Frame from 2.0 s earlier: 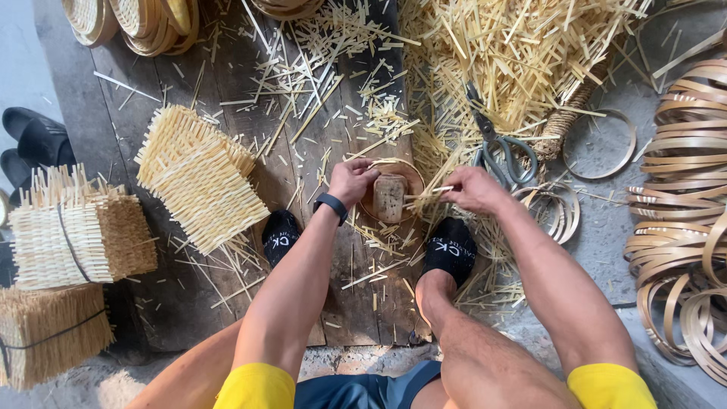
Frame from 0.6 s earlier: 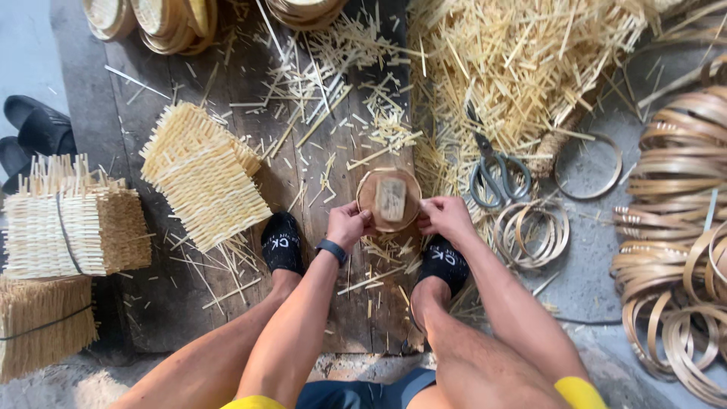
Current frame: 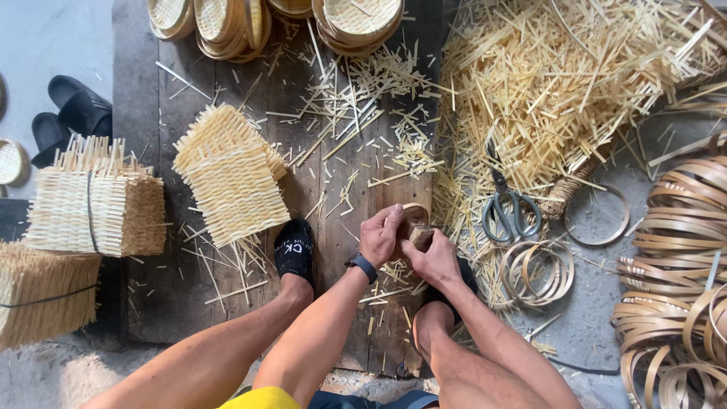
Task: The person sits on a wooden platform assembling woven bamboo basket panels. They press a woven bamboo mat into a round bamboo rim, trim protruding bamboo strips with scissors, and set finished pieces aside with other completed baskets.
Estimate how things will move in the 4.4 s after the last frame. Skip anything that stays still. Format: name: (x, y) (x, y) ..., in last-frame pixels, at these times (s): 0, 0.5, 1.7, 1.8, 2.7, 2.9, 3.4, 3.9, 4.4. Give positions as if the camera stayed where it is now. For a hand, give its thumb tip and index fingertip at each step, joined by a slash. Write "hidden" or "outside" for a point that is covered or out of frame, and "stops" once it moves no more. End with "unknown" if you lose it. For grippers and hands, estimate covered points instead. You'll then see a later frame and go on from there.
round wooden mold with block handle: (416, 231) (445, 228) (396, 209) (397, 208) hidden hidden hidden hidden hidden
small round woven bamboo basket: (407, 220) (377, 182) (362, 17) stops
square woven bamboo mat: (236, 193) (236, 193) (232, 186) (234, 180) (397, 209) stops
round bamboo rim: (596, 215) (596, 215) (596, 215) (596, 215) (596, 215) (596, 215) (595, 220) (472, 197) (422, 245)
left hand: (399, 208)/(400, 209) (357, 141)/(359, 153) (257, 212)/(249, 175) (261, 208)/(258, 189) (372, 208)/(365, 202) (368, 210)/(362, 203) (350, 196)/(327, 180) (411, 186)/(431, 193) (395, 192)/(386, 210)
right hand: (405, 243)/(425, 239) (454, 238)/(447, 232) (419, 224)/(413, 214) (425, 222)/(421, 214) (418, 210)/(427, 198) (419, 209)/(431, 196) (558, 231)/(564, 225) (483, 241)/(474, 222) (456, 202)/(461, 227)

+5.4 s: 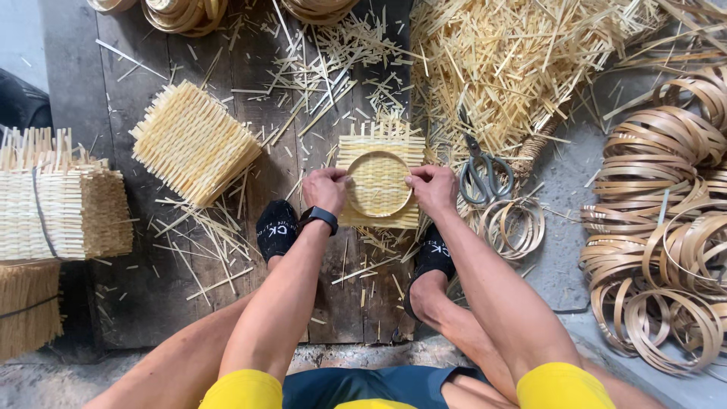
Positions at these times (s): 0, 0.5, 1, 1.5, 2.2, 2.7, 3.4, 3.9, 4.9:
round wooden mold with block handle: hidden hidden hidden hidden hidden hidden hidden (394, 191) (386, 174)
square woven bamboo mat: (381, 180) (377, 178) (380, 178) (380, 174) (386, 182) (382, 180) (405, 153) (389, 191) (386, 171)
round bamboo rim: (378, 184) (377, 185) (378, 184) (378, 184) (387, 182) (384, 178) (391, 184) (396, 189) (388, 168)
large metal scissors: (479, 160) (479, 160) (479, 160) (479, 160) (479, 160) (479, 160) (479, 160) (476, 161) (434, 206)
left hand: (348, 175)/(343, 169) (347, 173)/(341, 166) (350, 173)/(345, 168) (350, 172)/(346, 165) (389, 148)/(386, 148) (390, 144)/(384, 152) (391, 168)/(392, 159) (382, 216)/(397, 177) (401, 185)/(368, 153)
right hand: (406, 175)/(409, 169) (403, 175)/(407, 170) (404, 175)/(409, 169) (402, 172)/(410, 169) (380, 209)/(380, 224) (398, 157)/(408, 178) (546, 173)/(552, 172) (474, 186)/(488, 168) (428, 225)/(452, 221)

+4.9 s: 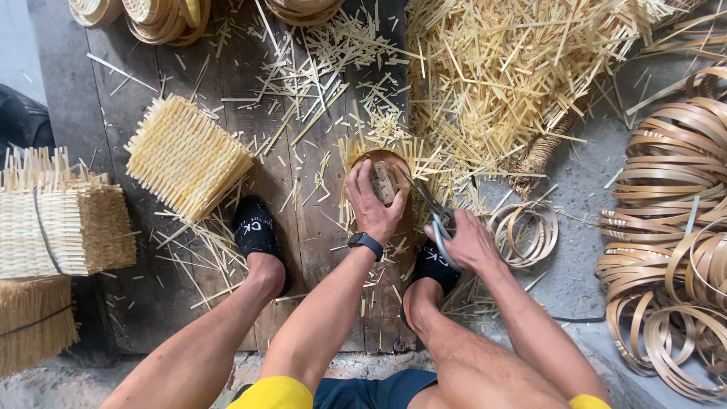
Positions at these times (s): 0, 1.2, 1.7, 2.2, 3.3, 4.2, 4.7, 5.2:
round wooden mold with block handle: (383, 182) (379, 184) (384, 184) (382, 184) (384, 190) (384, 195) stops
square woven bamboo mat: (383, 178) (376, 178) (379, 182) (382, 182) (380, 187) (381, 194) stops
round bamboo rim: (381, 180) (379, 183) (381, 186) (382, 185) (381, 190) (381, 194) stops
large metal scissors: (435, 212) (444, 184) (442, 183) (435, 180) (432, 182) (430, 183) (432, 186) (478, 152)
left hand: (399, 192)/(363, 160) (386, 202)/(363, 162) (369, 201)/(384, 167) (396, 207)/(396, 169) (380, 213)/(402, 189) (373, 215)/(391, 181) (382, 224)/(398, 195) (392, 203)/(376, 170)
right hand: (429, 233)/(456, 227) (455, 194)/(471, 183) (455, 191)/(467, 180) (444, 194)/(466, 174) (453, 189)/(464, 183) (442, 193)/(460, 180) (446, 187)/(458, 178) (467, 180)/(490, 157)

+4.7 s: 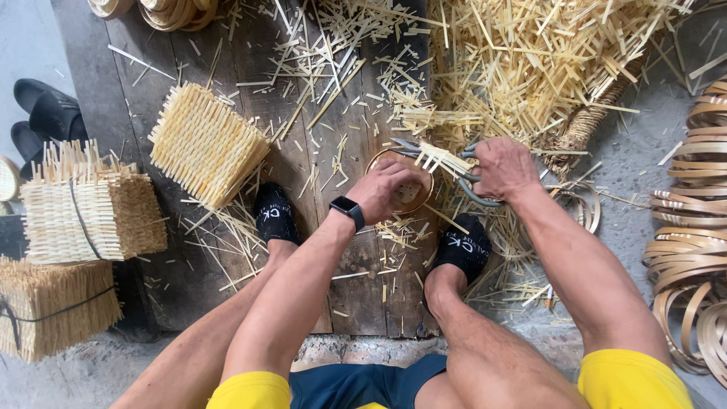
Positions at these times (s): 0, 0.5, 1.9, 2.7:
round wooden mold with block handle: (403, 184) (406, 183) (411, 200) (402, 190)
square woven bamboo mat: (401, 181) (406, 181) (409, 200) (402, 191)
round bamboo rim: (401, 181) (406, 181) (409, 200) (402, 191)
large metal scissors: (457, 168) (508, 129) (514, 137) (514, 137)
left hand: (402, 209)/(419, 178) (413, 187)/(396, 153) (375, 190)/(383, 187) (388, 206)/(387, 197)
right hand: (472, 169)/(485, 159) (496, 160)/(522, 134) (434, 197)/(434, 193) (420, 202)/(423, 203)

